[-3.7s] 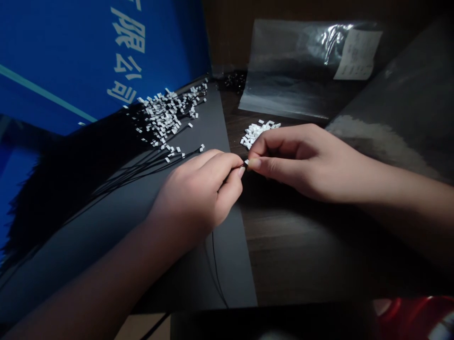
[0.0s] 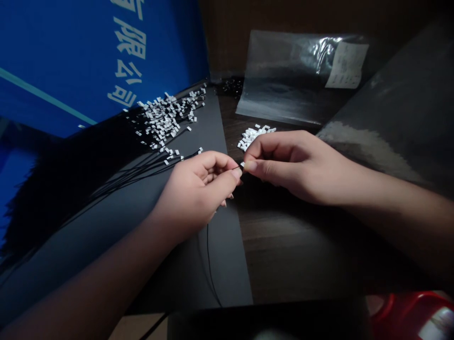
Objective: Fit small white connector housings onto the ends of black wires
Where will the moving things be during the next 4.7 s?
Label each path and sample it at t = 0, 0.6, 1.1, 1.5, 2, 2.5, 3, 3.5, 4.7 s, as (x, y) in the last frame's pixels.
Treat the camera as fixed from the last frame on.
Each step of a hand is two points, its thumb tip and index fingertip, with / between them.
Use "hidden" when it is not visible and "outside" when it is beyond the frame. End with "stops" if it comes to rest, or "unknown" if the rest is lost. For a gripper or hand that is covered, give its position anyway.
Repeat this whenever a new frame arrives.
thin black wire: (208, 231) (203, 240) (206, 240) (208, 241) (206, 243) (208, 229) (210, 228) (211, 227) (210, 232)
right hand: (242, 174)/(254, 177) (236, 175)/(253, 180) (242, 175)/(251, 182) (244, 172)/(255, 184) (247, 176)/(253, 186) (245, 172)/(241, 169) (243, 170)/(240, 174) (238, 166)/(244, 174) (234, 170)/(246, 175)

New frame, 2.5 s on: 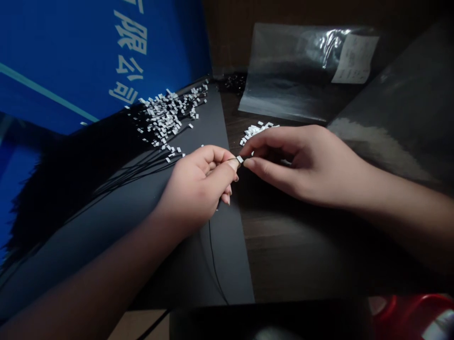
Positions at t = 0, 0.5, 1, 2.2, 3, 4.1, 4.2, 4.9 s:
thin black wire: (210, 227) (211, 226) (213, 225) (211, 230) (211, 234) (215, 223) (217, 218) (220, 229)
right hand: (247, 169)/(243, 167) (246, 167)/(242, 172) (240, 163)/(246, 171) (236, 167)/(248, 173) (239, 167)/(250, 176) (241, 164)/(250, 171) (243, 161)/(250, 168) (252, 172)/(245, 175)

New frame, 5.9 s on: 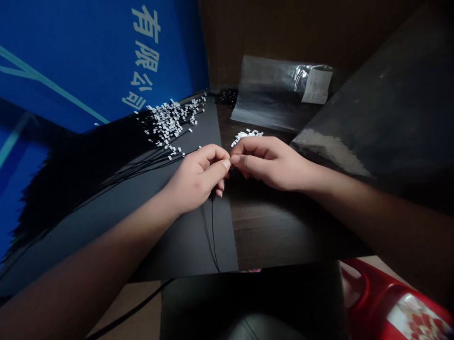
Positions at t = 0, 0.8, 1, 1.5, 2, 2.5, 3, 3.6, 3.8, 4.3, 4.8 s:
thin black wire: (212, 210) (211, 213) (217, 214) (216, 216) (215, 216) (214, 217) (193, 209) (228, 144) (215, 133) (208, 152) (149, 163)
small white connector housing: (231, 159) hidden hidden hidden (231, 166) (232, 170) hidden hidden hidden hidden hidden
left hand: (235, 167)/(229, 169) (244, 163)/(232, 170) (237, 165)/(231, 170) (235, 172)/(230, 176) (234, 171)/(229, 175) (231, 174)/(227, 178) (226, 171)/(223, 175) (211, 166)/(207, 169) (192, 160)/(183, 163) (217, 145)/(206, 137) (164, 120)/(165, 126)
right hand: (229, 164)/(239, 169) (226, 173)/(245, 172) (226, 168)/(245, 170) (231, 169)/(242, 177) (233, 174)/(241, 177) (236, 175)/(240, 178) (249, 141)/(258, 145) (303, 90)/(308, 87) (305, 86)/(310, 84) (244, 134)/(252, 143) (248, 129)/(251, 137)

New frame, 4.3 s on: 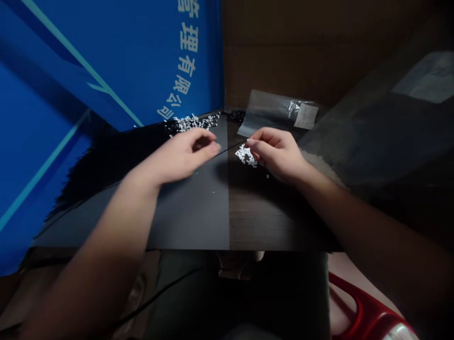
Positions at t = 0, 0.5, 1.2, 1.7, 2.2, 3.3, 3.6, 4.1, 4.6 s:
thin black wire: (216, 154) (170, 157) hidden hidden hidden hidden hidden hidden hidden
thin black wire: hidden hidden hidden hidden (219, 114) (224, 113) (227, 111) (259, 63) (345, 59)
left hand: (224, 147)/(217, 143) (188, 127)/(186, 131) (252, 155)/(243, 167) (272, 248)/(255, 241) (271, 248)/(258, 243) (276, 248)/(259, 242) (277, 247)/(258, 239) (276, 244)/(257, 236) (275, 225)/(253, 221)
right hand: (245, 143)/(250, 150) (248, 139)/(250, 146) (267, 127)/(267, 132) (240, 113)/(240, 116) (236, 115)/(236, 118) (244, 112)/(238, 98) (243, 106)/(240, 90) (271, 17)/outside outside

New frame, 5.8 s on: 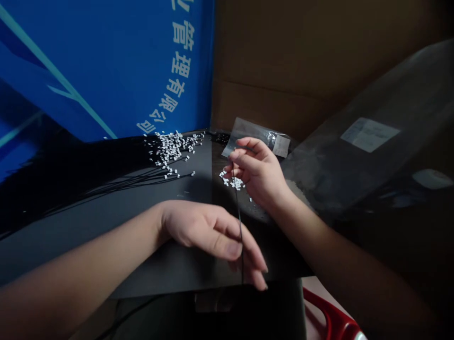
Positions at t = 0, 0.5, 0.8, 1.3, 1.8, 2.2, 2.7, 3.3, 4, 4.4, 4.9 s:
thin black wire: (240, 219) (219, 221) (221, 226) (221, 224) (252, 211) stops
left hand: (245, 255)/(269, 274) (223, 175)/(217, 174) (223, 172)/(219, 173) (222, 168)/(220, 170) (224, 181)/(225, 182) (224, 186)/(229, 187) (225, 186)/(224, 187) (222, 178)/(223, 180) (224, 183)/(220, 184) (222, 182)/(221, 182) (221, 180)/(221, 180)
right hand: (229, 155)/(241, 144) (213, 177)/(228, 167) (214, 180)/(229, 169) (209, 180)/(220, 181) (236, 152)/(246, 159) (237, 149)/(247, 155) (233, 151)/(242, 158) (237, 146)/(247, 154) (237, 143)/(246, 154) (237, 143)/(246, 155) (234, 146)/(244, 156)

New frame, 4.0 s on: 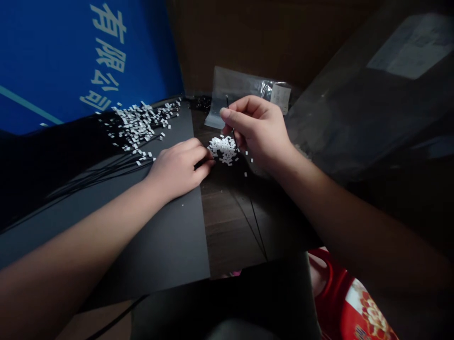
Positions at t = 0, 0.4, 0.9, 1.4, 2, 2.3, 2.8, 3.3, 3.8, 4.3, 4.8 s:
thin black wire: (249, 189) (249, 191) (248, 193) (253, 199) (241, 209) (241, 205) (240, 208) stops
small white connector housing: hidden hidden hidden (188, 134) (197, 146) (199, 146) (198, 147) (199, 144) (201, 145) stops
left hand: (210, 161)/(207, 163) (208, 160)/(207, 160) (206, 159)/(207, 158) (191, 138)/(185, 141) (198, 145)/(196, 151) (197, 143)/(196, 151) (197, 143)/(195, 155) (199, 144)/(198, 153) stops
right hand: (211, 101)/(229, 118) (208, 100)/(229, 118) (207, 106)/(226, 121) (203, 122)/(220, 131) (200, 151)/(198, 148) (202, 151)/(198, 148) (200, 151)/(200, 150) (202, 148)/(203, 149) (201, 152)/(201, 145) (201, 152)/(199, 148) (201, 154)/(200, 149)

